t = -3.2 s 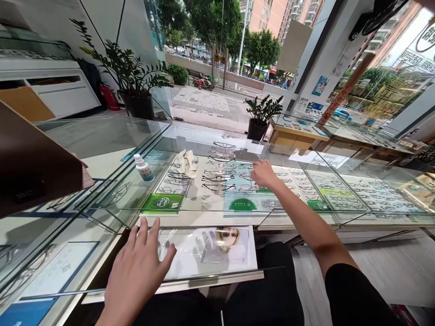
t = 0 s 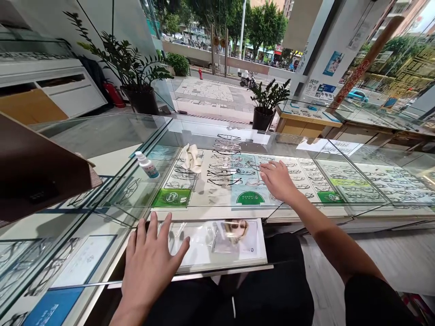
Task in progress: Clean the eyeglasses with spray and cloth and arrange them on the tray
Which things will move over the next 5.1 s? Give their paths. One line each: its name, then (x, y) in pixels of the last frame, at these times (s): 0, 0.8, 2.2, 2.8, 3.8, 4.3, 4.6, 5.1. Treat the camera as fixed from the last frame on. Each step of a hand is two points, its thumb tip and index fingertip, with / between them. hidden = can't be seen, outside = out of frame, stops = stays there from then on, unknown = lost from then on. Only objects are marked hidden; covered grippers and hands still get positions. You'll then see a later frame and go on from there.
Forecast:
left hand: (185, 236)/(169, 215) (186, 234)/(168, 214) (187, 234)/(169, 213) (188, 233)/(174, 209) (188, 234)/(173, 215) (188, 233)/(172, 216) (188, 233)/(174, 217) (216, 191)/(214, 193)
right hand: (262, 172)/(258, 172) (230, 207)/(240, 189) (232, 195)/(236, 189) (264, 193)/(262, 189) (248, 225)/(245, 212) (249, 210)/(249, 199) (248, 215)/(248, 204) (280, 185)/(278, 186)

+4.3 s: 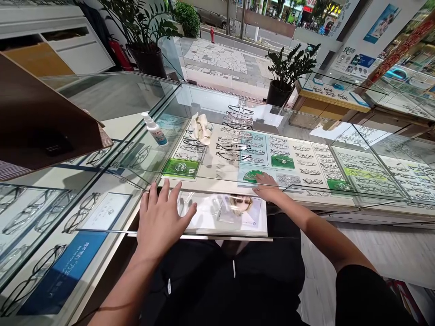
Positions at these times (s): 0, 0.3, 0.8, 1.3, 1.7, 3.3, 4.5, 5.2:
dark thin-rimmed eyeglasses: (234, 158) (234, 158) (234, 158) (234, 155) (237, 164) (221, 178) stops
dark half-rim eyeglasses: (233, 149) (233, 149) (233, 149) (233, 149) (233, 149) (233, 149) (235, 179) (225, 166)
left hand: (194, 202)/(179, 184) (194, 202)/(181, 185) (224, 164)/(221, 166) (233, 153)/(231, 153) (231, 162)/(230, 164) (227, 201)/(225, 199) (232, 187)/(232, 191) (220, 164)/(221, 167)
right hand: (254, 188)/(255, 178) (253, 193)/(254, 183) (291, 167)/(288, 168) (291, 168)/(289, 167) stops

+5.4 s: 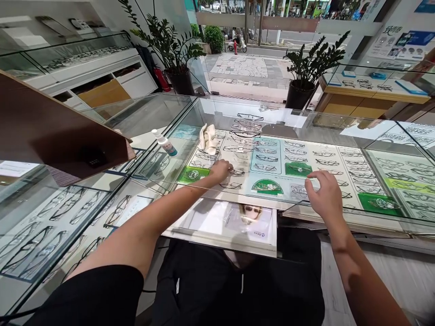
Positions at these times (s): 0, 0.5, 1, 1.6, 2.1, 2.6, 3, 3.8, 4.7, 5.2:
light metal-frame eyeglasses: (237, 149) (237, 149) (237, 149) (239, 149) (235, 225) (237, 156) (238, 158) (235, 167) stops
left hand: (231, 170)/(231, 172) (236, 168)/(233, 165) (235, 216)/(235, 222) (240, 149)/(238, 149) (226, 219)/(226, 224) (232, 160)/(234, 161) (236, 166)/(234, 163) unknown

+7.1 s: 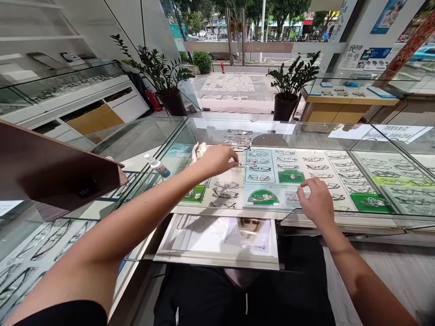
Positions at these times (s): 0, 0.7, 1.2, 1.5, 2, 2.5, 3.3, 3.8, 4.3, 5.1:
thin rimless eyeglasses: (241, 164) (231, 194) (231, 187) (231, 183) (231, 176) stops
black-framed eyeglasses: (239, 149) (239, 149) (239, 149) (239, 149) (239, 149) (238, 149) (242, 223) (232, 166) stops
left hand: (236, 165)/(236, 166) (231, 197)/(232, 199) unknown
right hand: (301, 187)/(302, 189) (301, 188)/(302, 189) (302, 187)/(302, 189) (301, 187)/(302, 189) (301, 188)/(301, 189) (301, 187)/(301, 189) (301, 188)/(302, 188) (301, 187)/(301, 189) (301, 187)/(302, 189) (298, 186)/(301, 180)

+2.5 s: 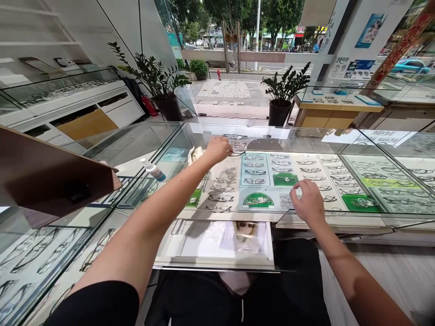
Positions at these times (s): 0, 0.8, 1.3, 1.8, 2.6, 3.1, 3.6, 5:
black-framed eyeglasses: (233, 153) (237, 226) (227, 170) stops
pinkish thin-frame eyeglasses: (237, 145) (237, 145) (237, 145) (237, 145) (237, 145) (235, 145) (234, 160) (229, 165)
left hand: (230, 152)/(231, 152) (229, 219)/(230, 223) (225, 171)/(226, 173) (228, 173)/(229, 175) (238, 228)/(236, 227) (229, 147)/(230, 146) (228, 159)/(228, 160) (225, 168)/(228, 169)
right hand: (294, 189)/(294, 191) (294, 189)/(295, 190) (294, 189)/(294, 190) (294, 189)/(295, 190) (291, 188)/(294, 182) (286, 187)/(295, 176) stops

